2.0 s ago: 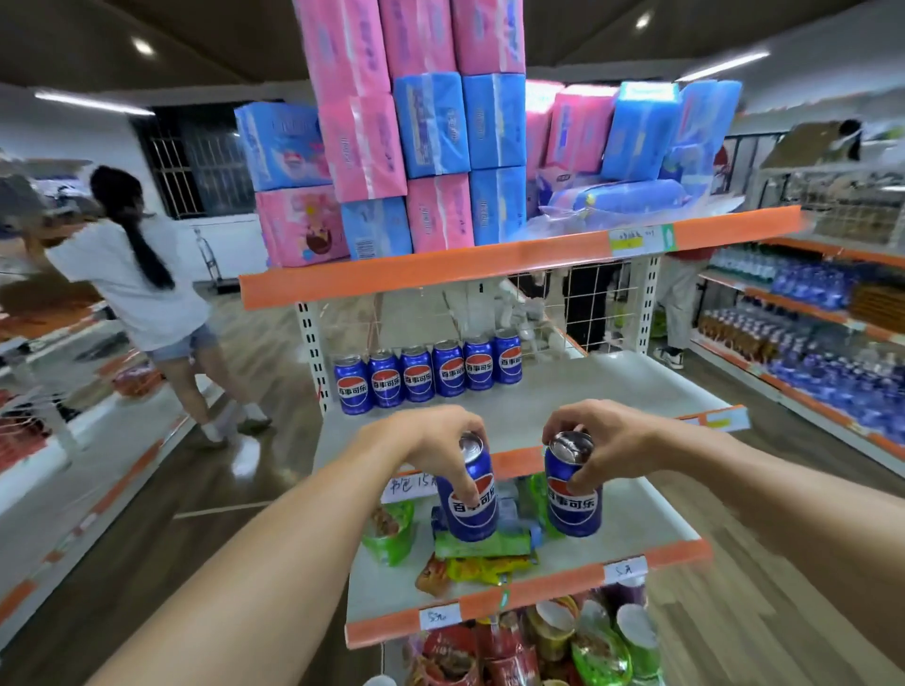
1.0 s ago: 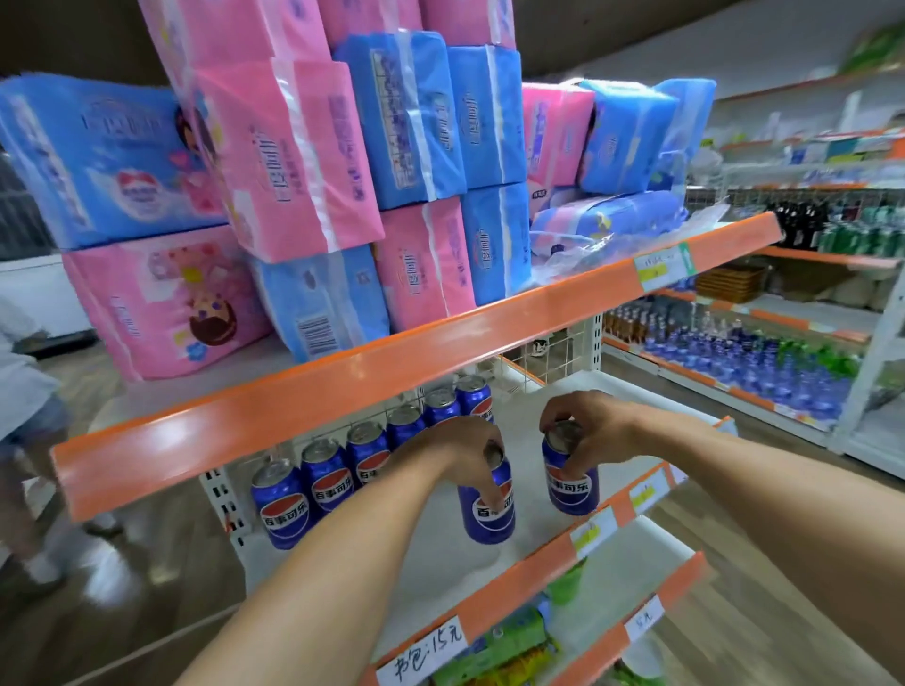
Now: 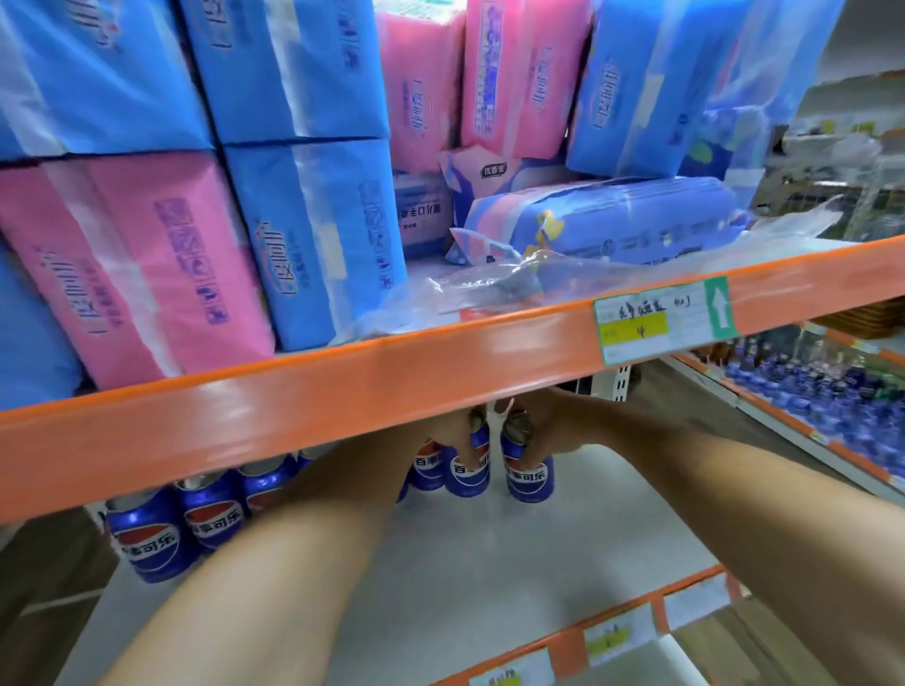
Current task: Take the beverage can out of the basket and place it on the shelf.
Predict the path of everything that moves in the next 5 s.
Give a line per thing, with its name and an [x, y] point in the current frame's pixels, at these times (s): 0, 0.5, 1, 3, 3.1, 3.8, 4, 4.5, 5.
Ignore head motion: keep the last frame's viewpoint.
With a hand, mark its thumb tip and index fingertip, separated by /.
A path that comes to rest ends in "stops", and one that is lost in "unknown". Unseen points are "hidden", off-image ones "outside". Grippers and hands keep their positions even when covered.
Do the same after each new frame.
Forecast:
blue Pepsi can: [467, 460] [471, 456] [476, 451] [467, 438] stops
blue Pepsi can: [527, 460] [522, 452] [518, 445] [509, 429] stops

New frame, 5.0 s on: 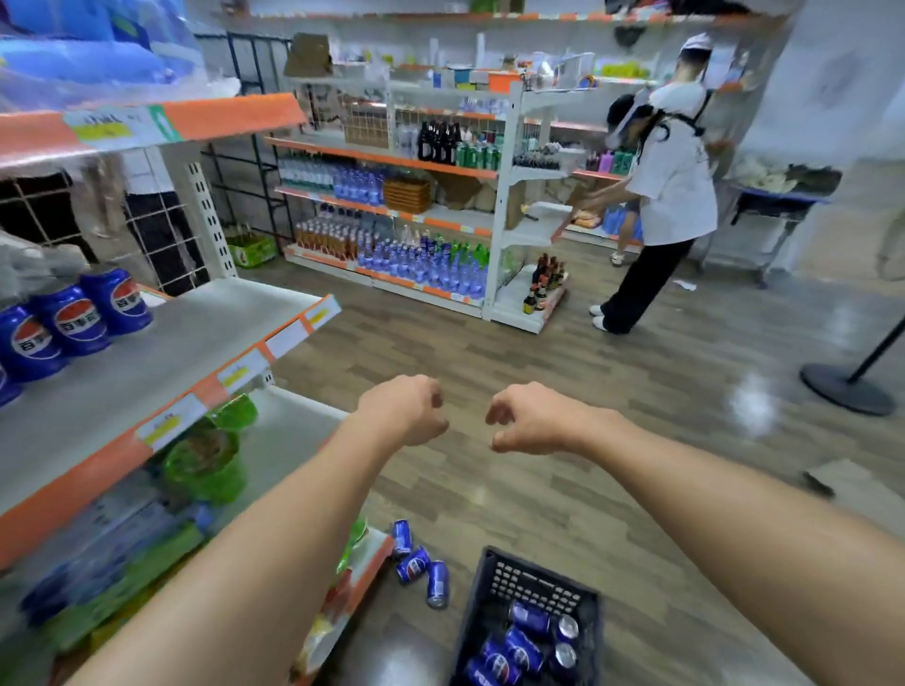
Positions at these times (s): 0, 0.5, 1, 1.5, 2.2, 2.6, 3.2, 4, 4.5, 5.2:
left hand: [444, 418]/[438, 401] [450, 449]/[442, 436] [460, 432]/[447, 421] [498, 480]/[481, 475] [563, 590]/[539, 587] [589, 626]/[568, 625] [565, 672]/[545, 667] [544, 680]/[507, 660] [531, 679]/[485, 637] [512, 676]/[480, 636]
right hand: [491, 441]/[487, 422] [528, 459]/[520, 440] [527, 450]/[513, 431] [552, 464]/[531, 457] [595, 554]/[584, 550] [611, 593]/[603, 590] [584, 640]/[567, 630] [561, 663]/[525, 637] [550, 674]/[501, 633] [540, 664]/[496, 631]

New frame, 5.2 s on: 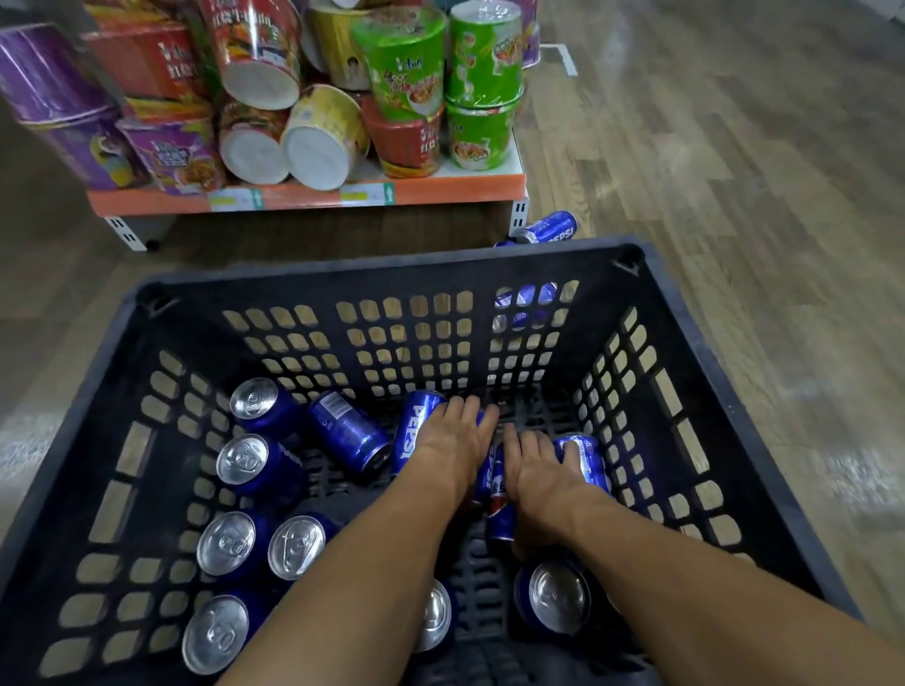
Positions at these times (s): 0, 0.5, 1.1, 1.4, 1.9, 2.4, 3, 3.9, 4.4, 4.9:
blue Pepsi can: [482, 460] [465, 463] [437, 534] [410, 542] [408, 533] [417, 504] hidden hidden hidden hidden
blue Pepsi can: [503, 498] [509, 495] [512, 495] [521, 519] [532, 522] [546, 495] hidden hidden hidden hidden
left hand: [466, 489]/[490, 396] [479, 508]/[437, 410] [478, 524]/[419, 476] [480, 500]/[420, 518] [456, 587]/[415, 523] [454, 538]/[422, 495] unknown
right hand: [518, 542]/[513, 415] [529, 542]/[498, 417] [512, 556]/[491, 469] [477, 538]/[509, 471] [472, 552]/[495, 490] [514, 528]/[515, 456] unknown

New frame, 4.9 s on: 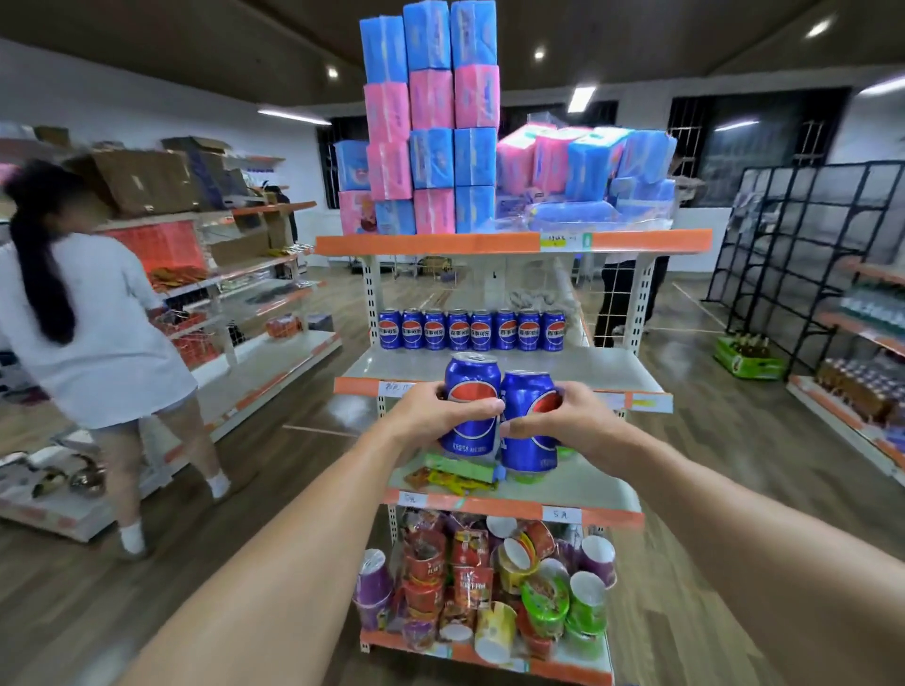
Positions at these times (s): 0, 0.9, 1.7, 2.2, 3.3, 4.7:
blue Pepsi can: [471, 405] [424, 359] [451, 331] [481, 328] [568, 333] [577, 329]
blue Pepsi can: [529, 420] [473, 378] [492, 342] [525, 337] [604, 337] [603, 331]
left hand: [504, 406]/[486, 399] [445, 368]/[440, 359] [468, 340]/[463, 331] [497, 338]/[496, 331] [585, 341]/[570, 331] [586, 344]/[559, 335]
right hand: [503, 435]/[529, 417] [449, 384]/[479, 369] [470, 344]/[505, 337] [506, 339]/[537, 331] [588, 343]/[607, 333] [592, 346]/[605, 336]

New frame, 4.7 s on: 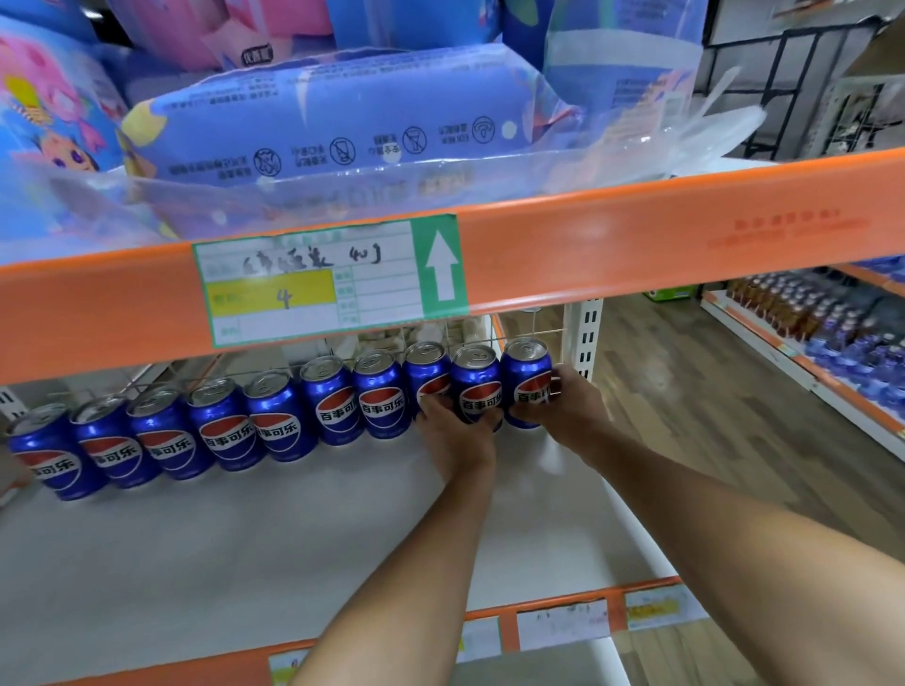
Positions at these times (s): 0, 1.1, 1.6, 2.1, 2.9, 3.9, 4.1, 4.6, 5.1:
left hand: [499, 410]/[445, 393] [483, 402]/[463, 405] [477, 400]/[461, 411] [451, 433]/[453, 439] [313, 539]/[332, 534] outside unknown
right hand: [510, 417]/[532, 385] [514, 403]/[540, 381] [513, 415]/[542, 390] [513, 429]/[534, 408] [371, 565]/[415, 528] unknown

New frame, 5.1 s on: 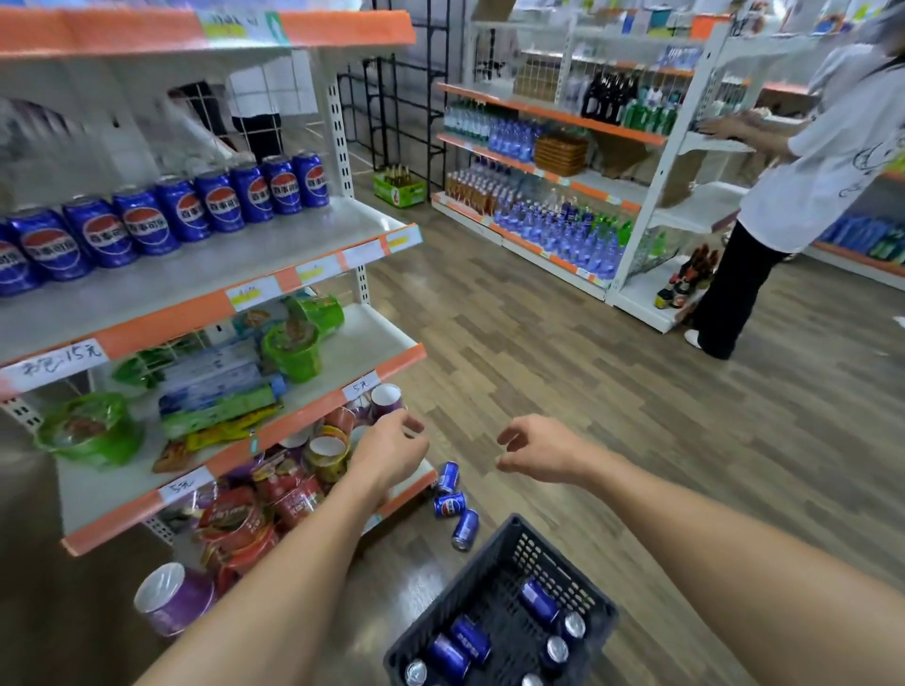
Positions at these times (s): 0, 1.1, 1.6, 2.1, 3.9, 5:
blue Pepsi can: [532, 680] [532, 680] [532, 680] [532, 680] hidden [583, 602]
blue Pepsi can: [554, 652] [554, 652] [554, 652] [554, 652] hidden [615, 570]
left hand: [420, 433]/[422, 425] [524, 547]/[510, 533] [567, 599]/[557, 588] [560, 646]/[547, 638] [521, 679]/[512, 678] [608, 611]/[568, 593]
right hand: [494, 460]/[497, 438] [591, 516]/[570, 506] [610, 577]/[607, 572] [585, 626]/[574, 613] [548, 661]/[532, 643] [631, 594]/[598, 561]

